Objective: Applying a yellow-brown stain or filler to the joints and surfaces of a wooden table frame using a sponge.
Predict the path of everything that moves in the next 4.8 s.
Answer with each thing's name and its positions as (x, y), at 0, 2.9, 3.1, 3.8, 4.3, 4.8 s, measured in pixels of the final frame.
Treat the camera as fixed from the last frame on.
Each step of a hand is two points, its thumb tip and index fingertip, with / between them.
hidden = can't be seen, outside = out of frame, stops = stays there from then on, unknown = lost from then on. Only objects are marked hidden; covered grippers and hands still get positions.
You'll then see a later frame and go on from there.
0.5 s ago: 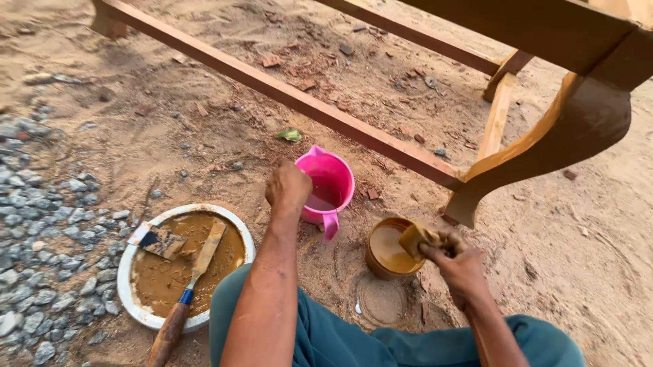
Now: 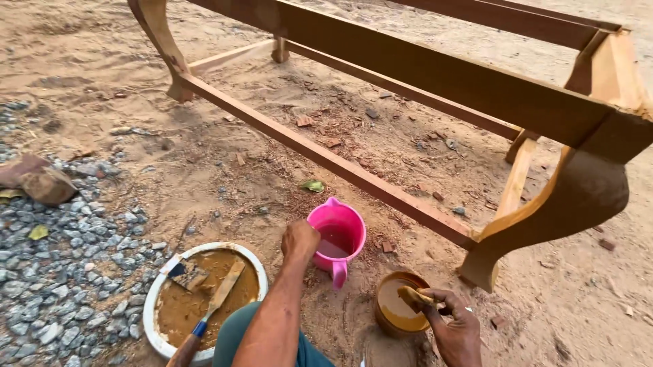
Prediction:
pink plastic jug: (335, 236) (169, 205) stops
stained yellow-brown sponge: (415, 299) hidden (421, 300) (426, 299) (439, 278) (331, 152)
left hand: (309, 232)/(309, 235) (206, 131)/(176, 124) (232, 118)/(191, 109) (226, 149)/(218, 152) (227, 163)/(214, 163) (228, 174)/(227, 175)

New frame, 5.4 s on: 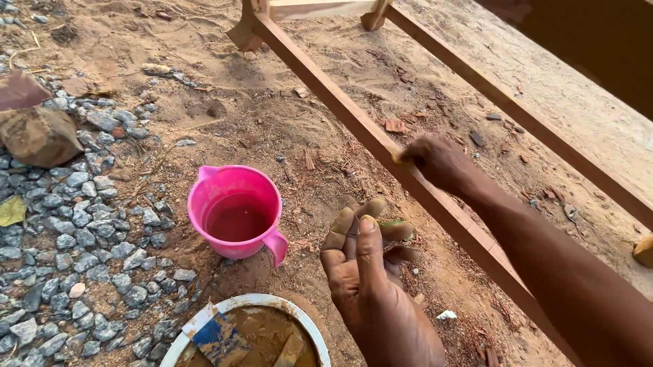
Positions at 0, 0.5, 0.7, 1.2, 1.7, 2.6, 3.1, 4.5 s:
stained yellow-brown sponge: (405, 157) (393, 144) (385, 142) (466, 233) (454, 202) (420, 171) (459, 226) (413, 152)
left hand: (361, 215)/(355, 208) (362, 221)/(353, 210) (364, 221)/(359, 211) (365, 229)/(356, 217) (363, 225)/(355, 215) (357, 227)/(350, 217) (359, 228)/(356, 219) (366, 235)/(367, 227)
right hand: (409, 162)/(399, 162) (398, 144)/(395, 148) (390, 141)/(381, 143) (483, 232)/(461, 238) (464, 205)/(459, 202) (431, 171)/(425, 166) (472, 236)/(458, 230) (422, 152)/(412, 147)

